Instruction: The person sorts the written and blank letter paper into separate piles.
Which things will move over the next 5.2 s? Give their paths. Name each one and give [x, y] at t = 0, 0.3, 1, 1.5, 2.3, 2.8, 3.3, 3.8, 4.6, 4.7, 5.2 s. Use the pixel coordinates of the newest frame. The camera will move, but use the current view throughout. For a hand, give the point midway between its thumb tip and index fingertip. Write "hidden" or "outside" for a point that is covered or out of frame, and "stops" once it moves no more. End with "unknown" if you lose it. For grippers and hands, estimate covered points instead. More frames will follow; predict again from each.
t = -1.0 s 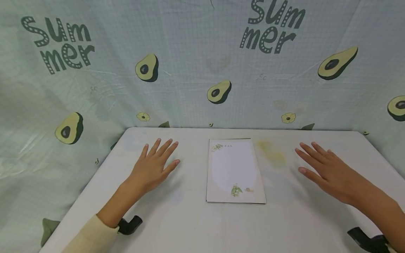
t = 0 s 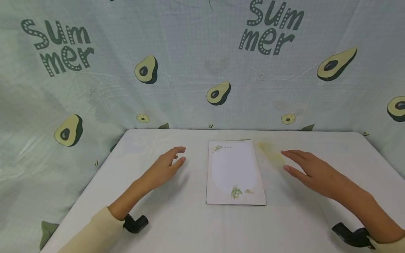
pink floral letter paper: [234, 170] [234, 170] [234, 170] [234, 170] [235, 170] [235, 170] [235, 170] [235, 166] [235, 161] [235, 159] [237, 156]
left hand: [183, 153] [186, 155] [192, 158] [203, 158] [207, 159] [208, 157] [209, 156] [209, 153] [207, 149] [207, 149] [209, 147]
right hand: [279, 161] [275, 161] [264, 162] [258, 161] [255, 161] [253, 161] [252, 159] [253, 154] [256, 150] [256, 149] [259, 146]

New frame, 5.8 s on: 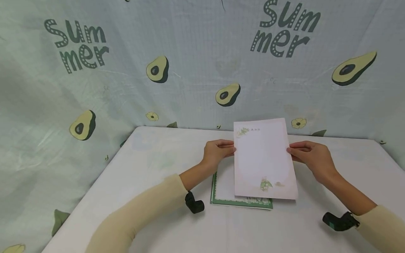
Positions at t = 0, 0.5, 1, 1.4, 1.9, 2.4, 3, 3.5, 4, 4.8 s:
pink floral letter paper: [263, 157] [276, 160] [286, 161] [291, 163] [302, 167] [305, 169] [308, 177] stops
left hand: [232, 146] [243, 147] [253, 147] [258, 148] [268, 151] [272, 153] [275, 160] [273, 160] [254, 155] [209, 156]
right hand: [286, 148] [298, 150] [310, 151] [316, 153] [328, 155] [329, 158] [330, 166] [331, 169] [334, 166] [287, 166]

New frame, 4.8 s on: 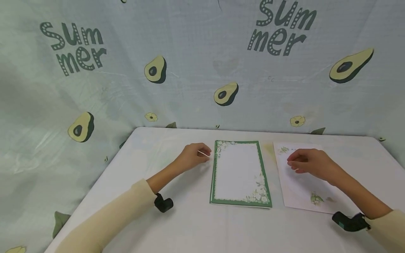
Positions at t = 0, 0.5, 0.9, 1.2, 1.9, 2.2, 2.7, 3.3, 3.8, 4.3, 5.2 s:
green-bordered letter paper: [239, 171] [239, 171] [239, 171] [239, 171] [239, 172] [240, 171] [240, 168] [238, 161] [238, 158] [235, 160] [226, 157]
left hand: [208, 155] [208, 157] [208, 159] [210, 160] [211, 160] [213, 158] [214, 156] [212, 150] [211, 146] [209, 147] [201, 144]
right hand: [286, 164] [268, 164] [263, 163] [261, 163] [258, 163] [258, 164] [258, 163] [261, 151] [260, 148] [256, 149] [247, 148]

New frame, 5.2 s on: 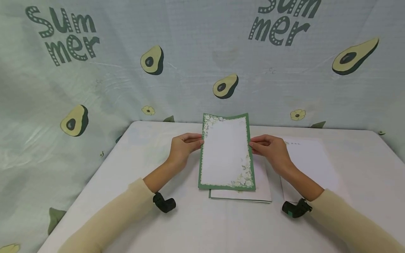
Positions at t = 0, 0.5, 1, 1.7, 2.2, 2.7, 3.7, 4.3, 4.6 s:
green-bordered letter paper: [226, 152] [218, 151] [209, 151] [199, 151] [188, 159] [183, 162] stops
left hand: [200, 138] [191, 138] [184, 137] [173, 138] [167, 143] [163, 145] [164, 150] [162, 150] [160, 151]
right hand: [247, 142] [240, 141] [230, 139] [220, 141] [208, 148] [202, 152] [206, 155] [203, 156] [204, 152]

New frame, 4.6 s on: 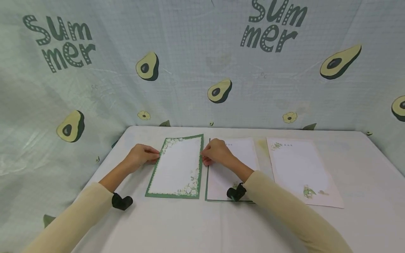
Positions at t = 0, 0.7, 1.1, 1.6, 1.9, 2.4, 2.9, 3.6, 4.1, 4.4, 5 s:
pink floral letter paper: [234, 168] [234, 168] [234, 168] [234, 168] [234, 168] [234, 168] [234, 167] [236, 167] [242, 160] [250, 158] [255, 152]
left hand: [156, 155] [181, 155] [192, 154] [201, 157] [203, 155] [205, 155] [207, 155] [209, 152] [213, 149] [218, 147] [225, 143]
right hand: [199, 155] [239, 145] [257, 151] [255, 155] [255, 155] [254, 156] [253, 155] [250, 151] [257, 146] [264, 145] [271, 142]

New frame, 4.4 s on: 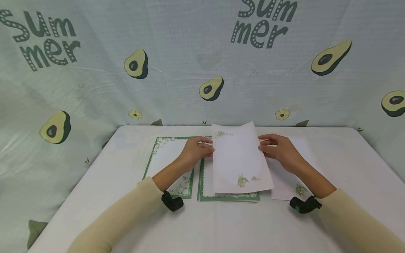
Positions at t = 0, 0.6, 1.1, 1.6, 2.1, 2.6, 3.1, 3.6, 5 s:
pink floral letter paper: [239, 157] [244, 152] [244, 150] [250, 150] [258, 151] [263, 152] [270, 154] [279, 155] [293, 163]
left hand: [210, 146] [217, 142] [217, 141] [221, 141] [229, 141] [233, 142] [240, 144] [247, 144] [262, 151]
right hand: [256, 143] [263, 140] [264, 140] [271, 142] [280, 142] [284, 143] [290, 145] [300, 145] [313, 151]

